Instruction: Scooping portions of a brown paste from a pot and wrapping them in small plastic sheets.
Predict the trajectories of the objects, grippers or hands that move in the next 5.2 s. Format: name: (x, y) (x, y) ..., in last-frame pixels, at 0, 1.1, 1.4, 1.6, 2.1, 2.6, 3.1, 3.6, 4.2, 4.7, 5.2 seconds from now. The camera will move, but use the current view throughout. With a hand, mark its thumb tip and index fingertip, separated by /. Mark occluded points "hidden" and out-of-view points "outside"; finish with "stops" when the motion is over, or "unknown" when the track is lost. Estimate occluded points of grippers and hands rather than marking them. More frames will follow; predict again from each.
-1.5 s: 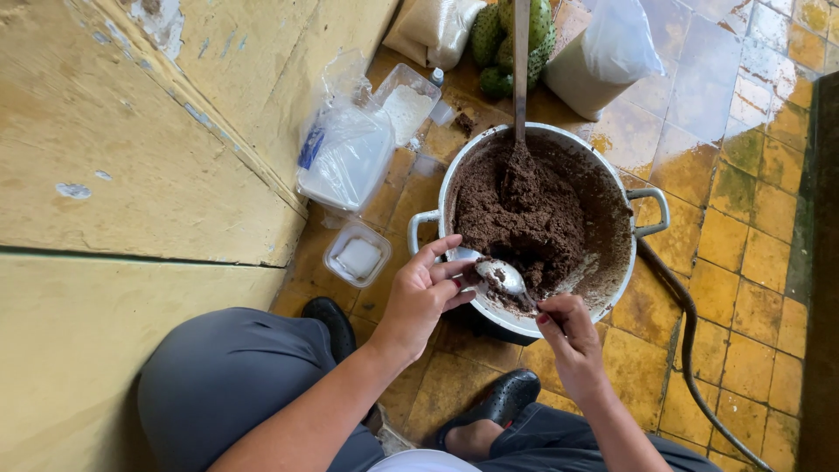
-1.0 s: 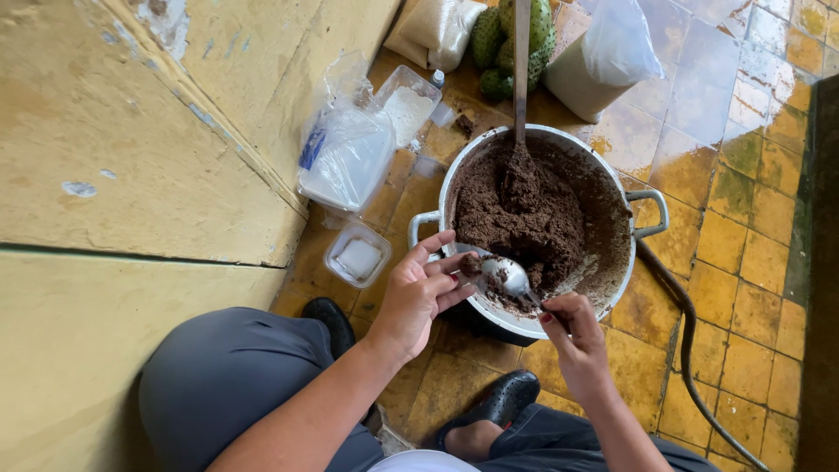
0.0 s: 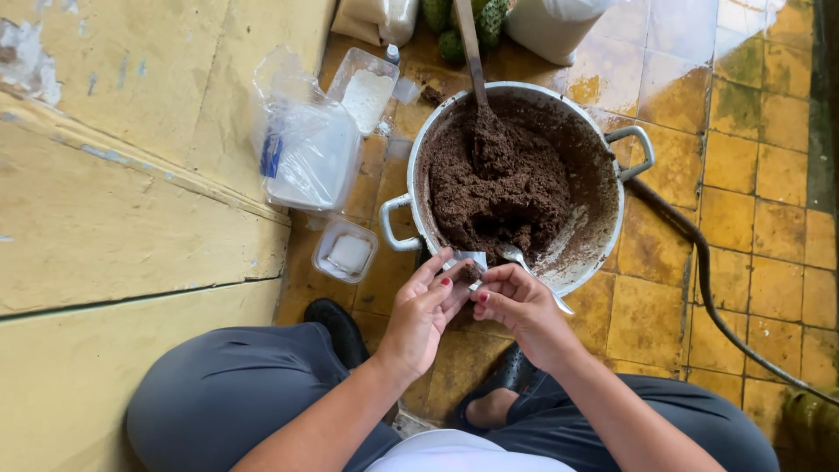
small clear plastic sheet: (468, 267) (470, 293) (468, 291) (467, 290) (481, 289) (484, 287) (477, 289) (464, 291) (482, 295) (477, 299) (471, 292)
left hand: (450, 279)/(449, 250) (453, 281)/(463, 280) (453, 281)/(463, 278) (451, 283)/(461, 277) (475, 304)/(482, 272) (469, 300)/(482, 265) (455, 280)/(469, 276) (454, 284)/(466, 275) (484, 313)/(485, 278) (489, 311)/(493, 284) (487, 304)/(486, 278)
right hand: (481, 296)/(483, 276) (499, 300)/(475, 278) (501, 300)/(473, 279) (505, 300)/(471, 277) (512, 306)/(498, 274) (511, 299)/(495, 274) (504, 298)/(483, 277) (506, 301)/(466, 280) (513, 308)/(494, 265) (513, 314)/(502, 285) (496, 309)/(499, 302)

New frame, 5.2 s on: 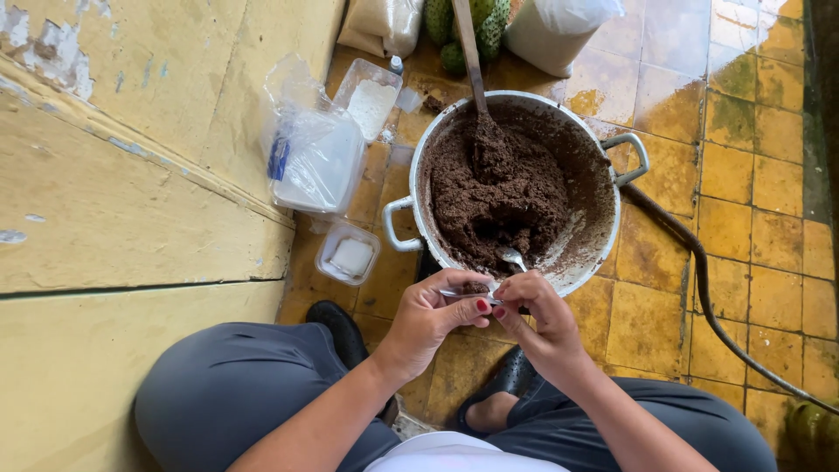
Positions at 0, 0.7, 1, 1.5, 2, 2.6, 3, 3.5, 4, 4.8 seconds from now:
small clear plastic sheet: (475, 290) (496, 319) (512, 337) (488, 312) (484, 306) (483, 307) (494, 306) (492, 322) (493, 328) (494, 321)
left hand: (490, 301)/(490, 276) (484, 309)/(499, 307) (501, 344)/(506, 321) (489, 325)/(494, 291) (489, 320)/(498, 291) (491, 321)/(495, 298) (487, 322)/(497, 299) (482, 332)/(498, 304) (489, 339)/(505, 309) (487, 329)/(499, 300)
right hand: (499, 306)/(502, 299) (528, 297)/(519, 299) (527, 308)/(515, 311) (528, 324)/(526, 312) (509, 324)/(512, 320) (515, 318)/(514, 320) (524, 317)/(532, 301) (501, 323)/(471, 275) (504, 333)/(464, 273) (509, 311)/(476, 271)

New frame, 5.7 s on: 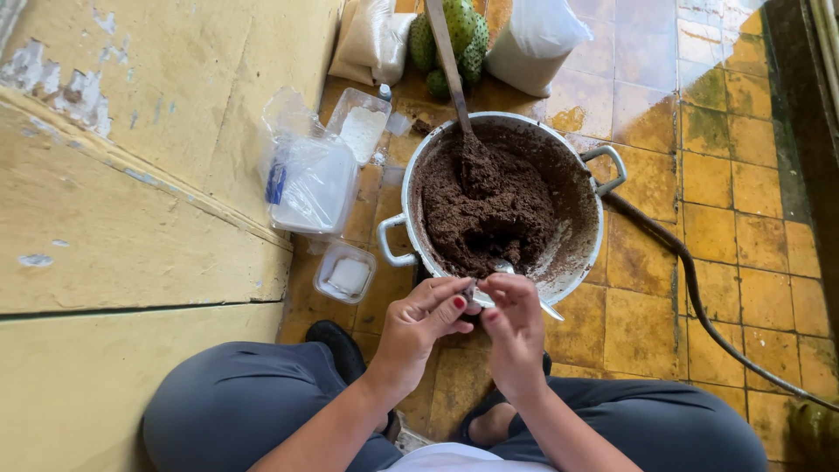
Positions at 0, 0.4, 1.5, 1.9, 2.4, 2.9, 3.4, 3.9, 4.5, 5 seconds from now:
small clear plastic sheet: (472, 296) (465, 299) (471, 312) (464, 297) (465, 291) (461, 299) (459, 313) stops
left hand: (462, 305)/(472, 282) (449, 292)/(466, 276) (460, 300)/(464, 297) (454, 293)/(459, 281) (452, 294)/(454, 281) (446, 301)/(450, 289) (448, 313)/(450, 305) (448, 321)/(453, 310) (445, 315)/(452, 305) (442, 316)/(453, 301)
right hand: (491, 308)/(489, 285) (480, 304)/(480, 295) (486, 305)/(486, 296) (472, 315)/(473, 291) (474, 305)/(470, 289) (470, 314)/(468, 296) (472, 320)/(470, 306) (469, 322)/(469, 308) (480, 315)/(470, 308) (481, 302)/(476, 299)

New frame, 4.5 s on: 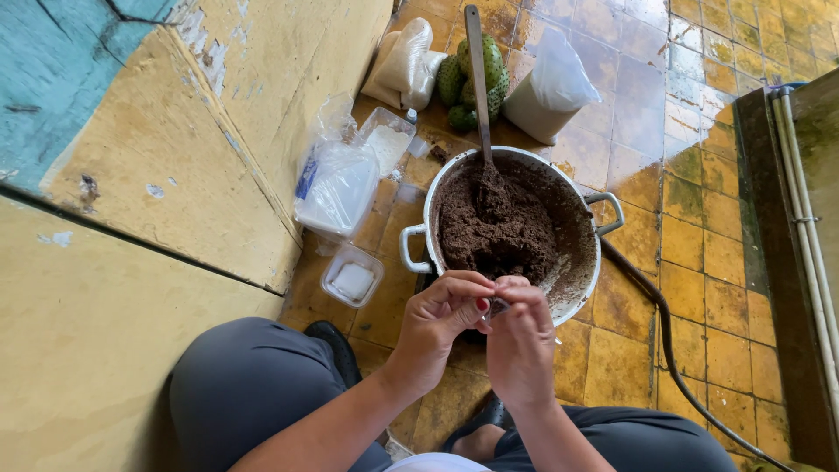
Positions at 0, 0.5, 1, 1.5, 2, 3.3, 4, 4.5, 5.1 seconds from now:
small clear plastic sheet: (496, 307) (493, 304) (493, 305) (491, 300) (488, 297) (488, 301) (483, 300) (480, 295) (489, 298)
left hand: (483, 305)/(491, 296) (482, 303)/(490, 293) (488, 313)/(491, 299) (486, 310)/(490, 298) (475, 294)/(466, 281) (481, 307)/(489, 294) (479, 306)/(484, 298) (479, 300)/(482, 295) (486, 307)/(488, 292)
right hand: (514, 308)/(506, 301) (510, 301)/(506, 298) (503, 314)/(503, 303) (502, 309)/(499, 302) (501, 299)/(499, 298) (498, 310)/(496, 300) (492, 306)/(490, 302) (488, 300)/(485, 298) (501, 309)/(502, 294)

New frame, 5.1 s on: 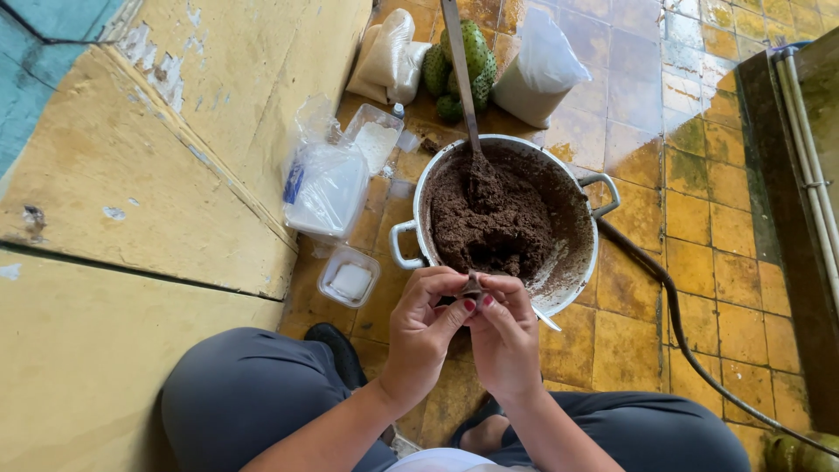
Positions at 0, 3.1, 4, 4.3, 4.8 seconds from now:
left hand: (469, 301)/(469, 285) (322, 258)/(322, 254) (327, 270)/(331, 271) (336, 273)/(336, 279) (339, 281)/(340, 271)
right hand: (486, 301)/(486, 286) (638, 400)/(624, 363) (653, 361)/(643, 339) (656, 369)/(652, 347) (654, 368)/(649, 345)

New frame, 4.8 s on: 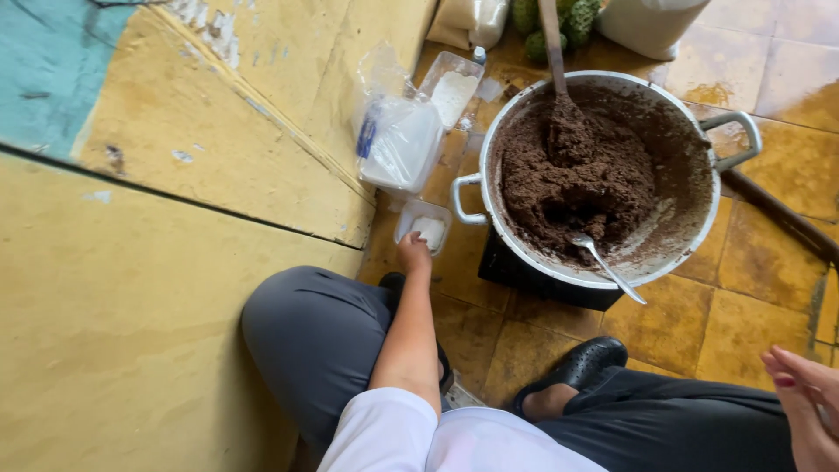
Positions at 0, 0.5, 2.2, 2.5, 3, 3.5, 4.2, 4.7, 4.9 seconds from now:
metal spoon: (607, 267) (607, 267) (607, 267) (607, 267) (602, 260) (591, 229) (565, 214) stops
small clear plastic sheet: hidden hidden (417, 218) (446, 233) (500, 282) (507, 281) (516, 285) (521, 293) (524, 294)
left hand: (419, 241)/(421, 231) (431, 238)/(403, 218) (416, 215)/(407, 201) (449, 223)/(448, 213) (481, 276)/(487, 260) (494, 270)/(502, 260) (505, 269)/(511, 263) (510, 275)/(519, 271) (516, 281)/(522, 271)
right hand: (781, 375)/(779, 345) (756, 362)/(754, 336) unknown

